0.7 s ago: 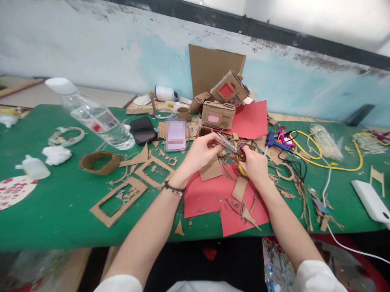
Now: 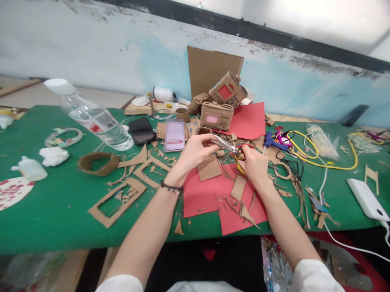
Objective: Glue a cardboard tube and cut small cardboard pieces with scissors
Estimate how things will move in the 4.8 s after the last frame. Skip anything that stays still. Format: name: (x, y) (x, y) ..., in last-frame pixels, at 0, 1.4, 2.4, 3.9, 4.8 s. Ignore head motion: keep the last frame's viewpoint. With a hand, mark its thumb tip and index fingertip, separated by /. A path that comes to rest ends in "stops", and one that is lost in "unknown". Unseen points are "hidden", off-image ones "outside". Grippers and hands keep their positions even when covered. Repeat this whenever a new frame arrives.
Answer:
scissors with yellow and red handles: (234, 151) (234, 150) (234, 150) (244, 149) (234, 153)
left hand: (221, 147)/(223, 145) (227, 144)/(223, 144) (224, 144)/(224, 142) (225, 142)/(222, 141) (230, 146)/(226, 144)
right hand: (239, 155)/(242, 153) (234, 154)/(241, 153) (233, 155)/(239, 152) (235, 149)/(241, 150) (227, 156)/(234, 158)

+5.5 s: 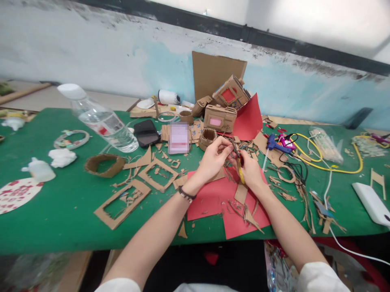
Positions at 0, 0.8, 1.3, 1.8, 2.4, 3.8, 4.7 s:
scissors with yellow and red handles: (238, 157) (239, 152) (239, 152) (238, 152) (237, 153) (250, 153) (258, 150)
small cardboard piece: (232, 147) (225, 147) (225, 148) (228, 146) (223, 148) (231, 146) (237, 151)
left hand: (236, 146)/(230, 149) (227, 150)/(231, 148) (227, 151)/(229, 148) (233, 148)/(228, 145) (225, 148)/(227, 147) (232, 145)/(227, 145) (239, 153)/(240, 151)
right hand: (231, 158)/(235, 158) (241, 155)/(246, 155) (242, 155)/(246, 154) (237, 155)/(243, 154) (237, 156)/(243, 155) (241, 150)/(243, 153) (243, 150)/(241, 154)

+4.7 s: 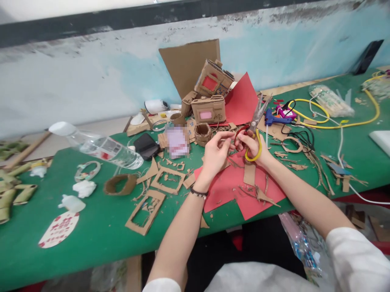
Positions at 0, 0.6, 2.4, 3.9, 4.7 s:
scissors with yellow and red handles: (253, 130) (250, 131) (235, 145) (240, 136) (241, 135)
small cardboard piece: (232, 137) (236, 138) (223, 133) (219, 130) hidden
left hand: (234, 138)/(235, 136) (238, 139)/(235, 136) (226, 130)/(224, 136) (221, 130)/(220, 133) (204, 155)/(202, 150)
right hand: (237, 134)/(238, 139) (236, 136)/(240, 143) (223, 151)/(228, 151) (233, 141)/(246, 142) (235, 136)/(244, 140)

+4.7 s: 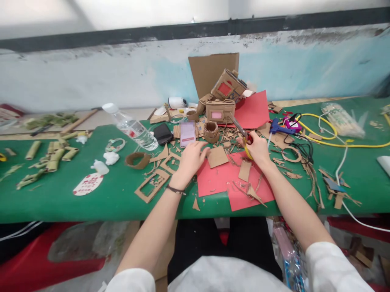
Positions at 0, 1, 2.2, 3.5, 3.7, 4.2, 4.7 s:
scissors with yellow and red handles: (244, 136) (247, 134) (253, 136) (237, 143) stops
left hand: (208, 148)/(207, 144) (227, 143)/(230, 142) (226, 128)/(225, 131) (228, 129)/(226, 133) stops
right hand: (237, 137)/(246, 141) (241, 134)/(248, 139) (243, 132)/(249, 136) (227, 147)/(231, 148) (228, 146)/(228, 146) (227, 145)/(234, 150) (229, 145)/(238, 148)

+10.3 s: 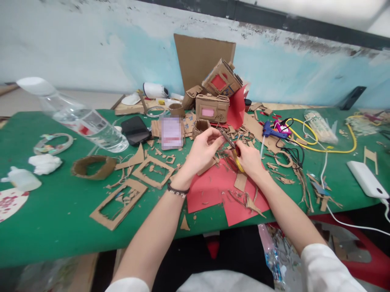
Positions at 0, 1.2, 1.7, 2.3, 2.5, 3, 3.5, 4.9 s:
left hand: (227, 138)/(223, 140) (224, 140)/(223, 141) (230, 137)/(225, 139) (231, 137)/(224, 139) (230, 135)/(223, 136) (226, 138)/(223, 139) (230, 138)/(223, 140) (227, 134)/(218, 132)

